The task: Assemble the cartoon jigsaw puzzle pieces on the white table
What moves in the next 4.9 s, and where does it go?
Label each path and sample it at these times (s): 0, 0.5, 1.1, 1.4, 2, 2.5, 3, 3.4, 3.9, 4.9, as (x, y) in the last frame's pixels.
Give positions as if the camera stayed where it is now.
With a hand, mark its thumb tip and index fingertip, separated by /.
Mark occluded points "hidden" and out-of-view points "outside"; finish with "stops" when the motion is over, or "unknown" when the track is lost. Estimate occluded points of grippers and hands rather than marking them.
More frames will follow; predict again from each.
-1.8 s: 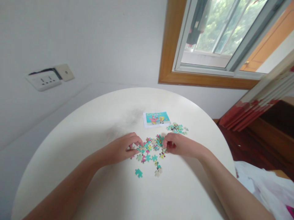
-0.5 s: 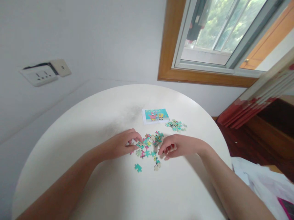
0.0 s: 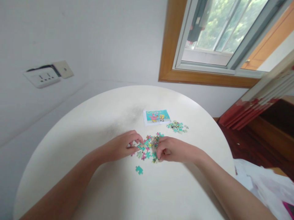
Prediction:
left hand: (135, 149)/(141, 144) (136, 149)/(141, 144) (136, 148)/(141, 144) (137, 145)/(142, 142) (136, 144)/(141, 141) (136, 143)/(141, 140) (135, 142)/(141, 139) (135, 139)/(138, 139) (131, 145)/(137, 140) (135, 144)/(138, 141)
right hand: (161, 159)/(159, 162) (164, 136)/(160, 139) (156, 145)/(151, 144) (157, 144)/(152, 144) (157, 146)/(152, 147) (158, 150)/(153, 151) (158, 152)/(156, 154) (146, 147)/(144, 143) (149, 138)/(146, 139) (144, 147)/(142, 143)

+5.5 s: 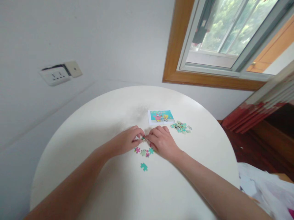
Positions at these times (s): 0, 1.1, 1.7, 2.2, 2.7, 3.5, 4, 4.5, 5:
teal puzzle piece: (144, 167) (144, 167) (144, 167) (144, 167) (144, 167) (145, 167) (148, 163) (150, 160) (150, 158)
right hand: (149, 141)/(146, 139) (149, 144)/(149, 140) (148, 145)/(148, 139) (160, 134)/(158, 134) (184, 120)/(183, 122) (145, 170)/(144, 168) (152, 161)/(147, 163) (155, 157)/(152, 158) (154, 160)/(151, 157)

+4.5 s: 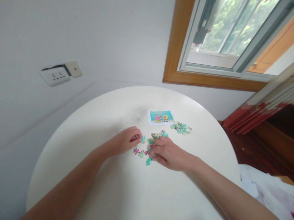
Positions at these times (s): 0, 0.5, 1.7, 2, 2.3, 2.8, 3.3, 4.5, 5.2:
teal puzzle piece: (149, 161) (149, 160) (176, 120) hidden hidden hidden hidden hidden hidden
left hand: (141, 139)/(139, 141) (140, 140)/(139, 141) (141, 140)/(139, 141) (141, 139)/(139, 141) (142, 139)/(140, 141) (144, 139)/(143, 141) (140, 137)/(142, 136) (143, 143)/(146, 139) (144, 143)/(146, 139)
right hand: (154, 158)/(151, 160) (153, 162)/(150, 159) (180, 122)/(178, 121) (182, 122)/(181, 122) (175, 123)/(172, 124) (151, 140)/(148, 139) (151, 135)/(151, 136) (151, 143)/(151, 139) (152, 143)/(150, 139)

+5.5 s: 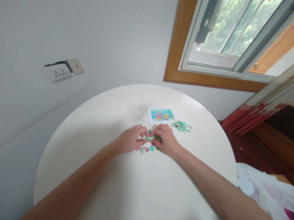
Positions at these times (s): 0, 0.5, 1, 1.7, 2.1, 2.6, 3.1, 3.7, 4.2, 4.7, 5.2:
pale green puzzle piece: (142, 150) (142, 150) (142, 150) (143, 150) (165, 124) (181, 117) hidden hidden hidden hidden hidden
mint green puzzle piece: (149, 139) (171, 121) (183, 118) hidden hidden hidden hidden hidden hidden hidden hidden
left hand: (144, 140)/(146, 137) (146, 139)/(148, 135) (146, 138)/(148, 135) (145, 137)/(146, 135) (145, 137)/(146, 135) (145, 136)/(146, 135) (135, 142)/(139, 138) (134, 143)/(138, 139) (135, 143)/(137, 139) (135, 142)/(139, 138) (137, 141)/(139, 138)
right hand: (152, 141)/(151, 137) (172, 123)/(171, 124) (184, 119)/(183, 120) (144, 155)/(143, 150) (168, 125)/(166, 126) (183, 118)/(181, 119) (147, 150)/(144, 146) (150, 150)/(147, 150) (157, 147)/(152, 143) (167, 139)/(160, 139) (171, 136)/(163, 138)

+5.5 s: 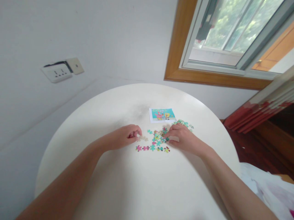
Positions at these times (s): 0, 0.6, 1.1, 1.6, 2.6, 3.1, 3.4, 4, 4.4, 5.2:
left hand: (139, 138)/(140, 137) (139, 138)/(140, 137) (139, 138)/(140, 138) (139, 138)/(140, 137) (154, 140)/(159, 136) (145, 138)/(151, 138) (142, 135)/(146, 138) (144, 136)/(149, 135) (143, 137)/(146, 140) (143, 137)/(151, 134)
right hand: (170, 141)/(164, 139) (163, 144)/(159, 141) (168, 143)/(163, 140) (162, 147)/(159, 144) (170, 140)/(166, 140) (169, 137)/(166, 139) (167, 138)/(163, 138) (162, 139)/(156, 135) (160, 142)/(152, 141) (162, 136)/(162, 130)

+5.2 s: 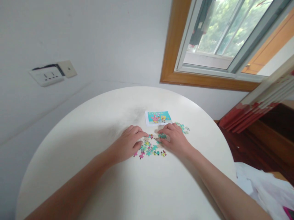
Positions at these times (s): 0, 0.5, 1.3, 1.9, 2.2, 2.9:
left hand: (139, 141)/(147, 138) (139, 138)/(147, 134) (135, 135)/(143, 133) (134, 137)/(141, 138) (140, 137)/(147, 134) (148, 151)/(155, 145)
right hand: (159, 139)/(158, 134) (160, 136)/(158, 137) (161, 139)/(155, 136) (164, 136)/(157, 134) (170, 133)/(163, 134) (172, 139)/(162, 138)

